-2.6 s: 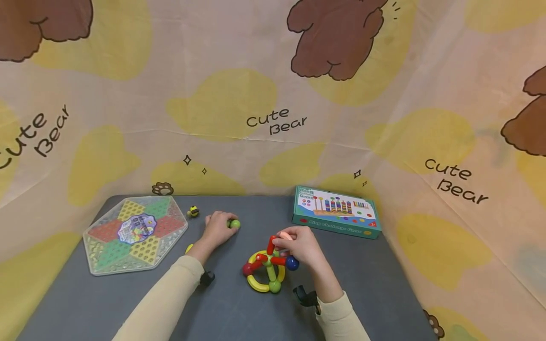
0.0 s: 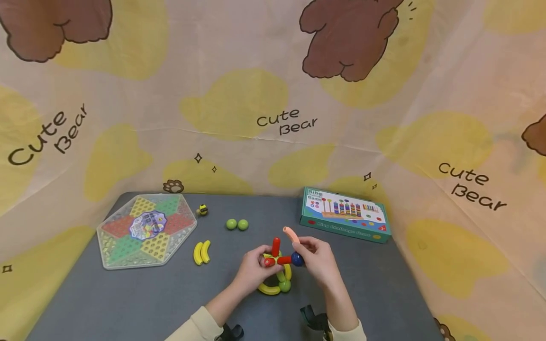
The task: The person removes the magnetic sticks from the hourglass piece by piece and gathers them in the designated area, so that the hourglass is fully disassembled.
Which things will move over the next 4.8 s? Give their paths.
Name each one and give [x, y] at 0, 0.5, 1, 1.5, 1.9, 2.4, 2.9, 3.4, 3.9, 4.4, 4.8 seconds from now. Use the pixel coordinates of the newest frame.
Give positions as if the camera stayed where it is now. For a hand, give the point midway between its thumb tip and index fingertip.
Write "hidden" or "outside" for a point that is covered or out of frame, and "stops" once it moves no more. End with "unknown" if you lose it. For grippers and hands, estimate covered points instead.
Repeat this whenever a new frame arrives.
pink curved magnetic stick: [291, 234] [289, 229] [284, 228] [283, 231] [280, 233] [278, 233] [277, 233] [272, 221] [262, 228] [255, 237] [247, 237]
dark blue magnetic ball: [298, 259] [302, 249] [301, 245] [293, 243] stops
red magnetic stick: [270, 261] [279, 267] stops
left hand: [277, 261] [278, 265] [264, 232] [281, 230] [282, 237] [278, 239] [274, 239] [272, 221] [263, 227] [256, 232] [250, 239]
right hand: [290, 242] [290, 233] [284, 231] stops

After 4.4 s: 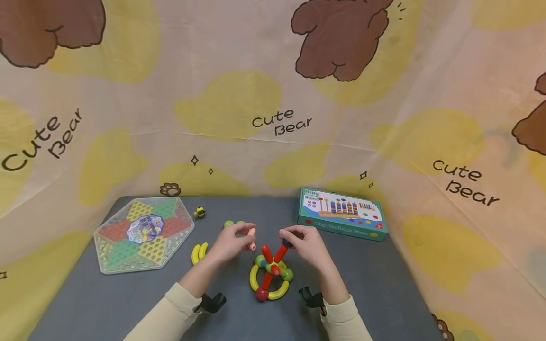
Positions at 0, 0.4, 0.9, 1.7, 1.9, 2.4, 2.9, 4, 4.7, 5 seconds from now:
pink curved magnetic stick: [252, 238] [243, 238] [220, 249] [215, 254] [213, 254] stops
dark blue magnetic ball: [288, 242] [288, 242] [288, 242] [288, 242] [288, 242] [288, 242] [287, 237] [289, 230] [261, 222] [256, 225]
red magnetic stick: [276, 270] [276, 270] [276, 270] [276, 270] [276, 270] [276, 270] [276, 270] [273, 268] [264, 270] [262, 269]
green magnetic ball: [273, 265] [273, 265] [273, 265] [273, 265] [273, 265] [273, 265] [273, 265] [272, 265] [263, 266] [262, 265]
left hand: [253, 232] [247, 240] [221, 248] [216, 255] [216, 255] [211, 253] [245, 251] [273, 263] [264, 265] [262, 263]
right hand: [277, 234] [277, 234] [278, 234] [277, 234] [277, 234] [278, 234] [278, 236] [280, 228] [256, 223] [250, 226]

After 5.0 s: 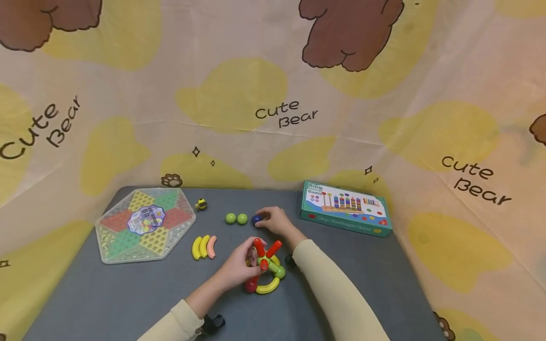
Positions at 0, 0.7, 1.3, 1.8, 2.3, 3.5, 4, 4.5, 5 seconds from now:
red magnetic stick: [274, 248] [274, 249] [275, 248] [276, 248] [284, 244] [306, 251] stops
red magnetic stick: [259, 247] [259, 247] [261, 246] [262, 247] [261, 245] [270, 244] stops
red magnetic stick: [264, 264] [264, 265] [264, 263] [263, 264] [263, 262] [259, 259] [258, 256] stops
right hand: [252, 220] [262, 209] [281, 227] [270, 249] [279, 241] [303, 247] [306, 244] [299, 236] [280, 240]

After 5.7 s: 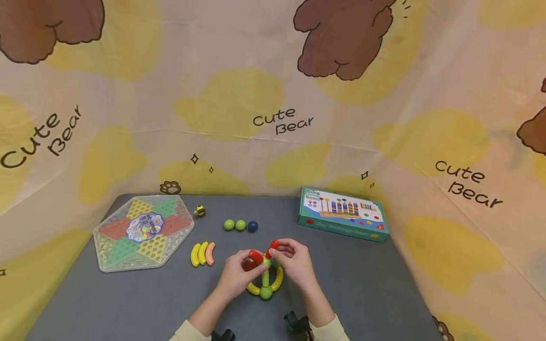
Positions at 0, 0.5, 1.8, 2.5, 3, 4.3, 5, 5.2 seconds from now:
red magnetic stick: [272, 248] [289, 238] [312, 251] [308, 255] [310, 255] hidden [310, 256] [310, 256]
red magnetic stick: [256, 256] [255, 255] [260, 248] [262, 245] [263, 243] [272, 247] stops
right hand: [269, 248] [286, 236] [309, 250] [306, 255] [311, 252] [287, 237] [264, 244] [264, 247]

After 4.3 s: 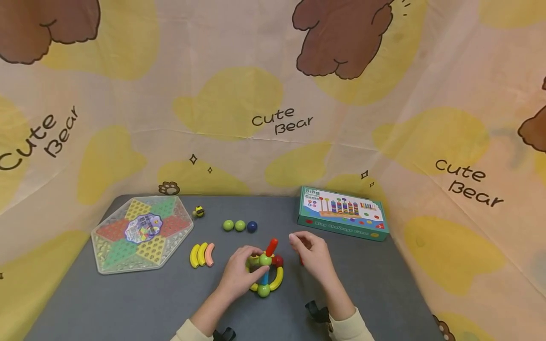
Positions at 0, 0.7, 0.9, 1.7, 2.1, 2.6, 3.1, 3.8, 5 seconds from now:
red magnetic stick: [271, 247] [273, 248] [272, 248] [280, 239] [283, 236] [304, 237] [315, 244] [317, 256] [315, 257]
left hand: [263, 261] [263, 262] [263, 262] [263, 261] [265, 263] [264, 263] [264, 264] [261, 266] [257, 274]
right hand: [287, 238] [264, 245] [264, 248] [273, 236] [281, 231] [300, 233] [312, 242] [313, 254] [255, 259]

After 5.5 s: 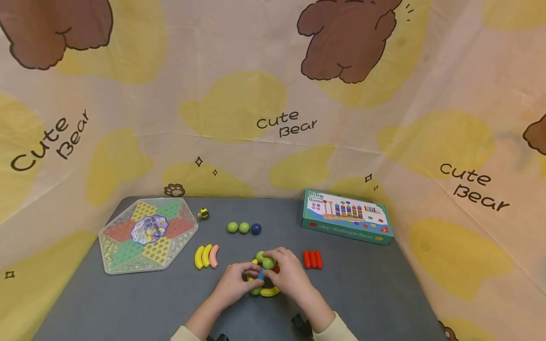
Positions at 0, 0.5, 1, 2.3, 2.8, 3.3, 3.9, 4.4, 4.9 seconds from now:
green magnetic ball: [268, 262] [269, 261] [268, 260] [278, 233] [271, 225] [267, 228] stops
right hand: [259, 265] [261, 263] [260, 261] [271, 232] [265, 225] [263, 227] [264, 227] [262, 249] [268, 268]

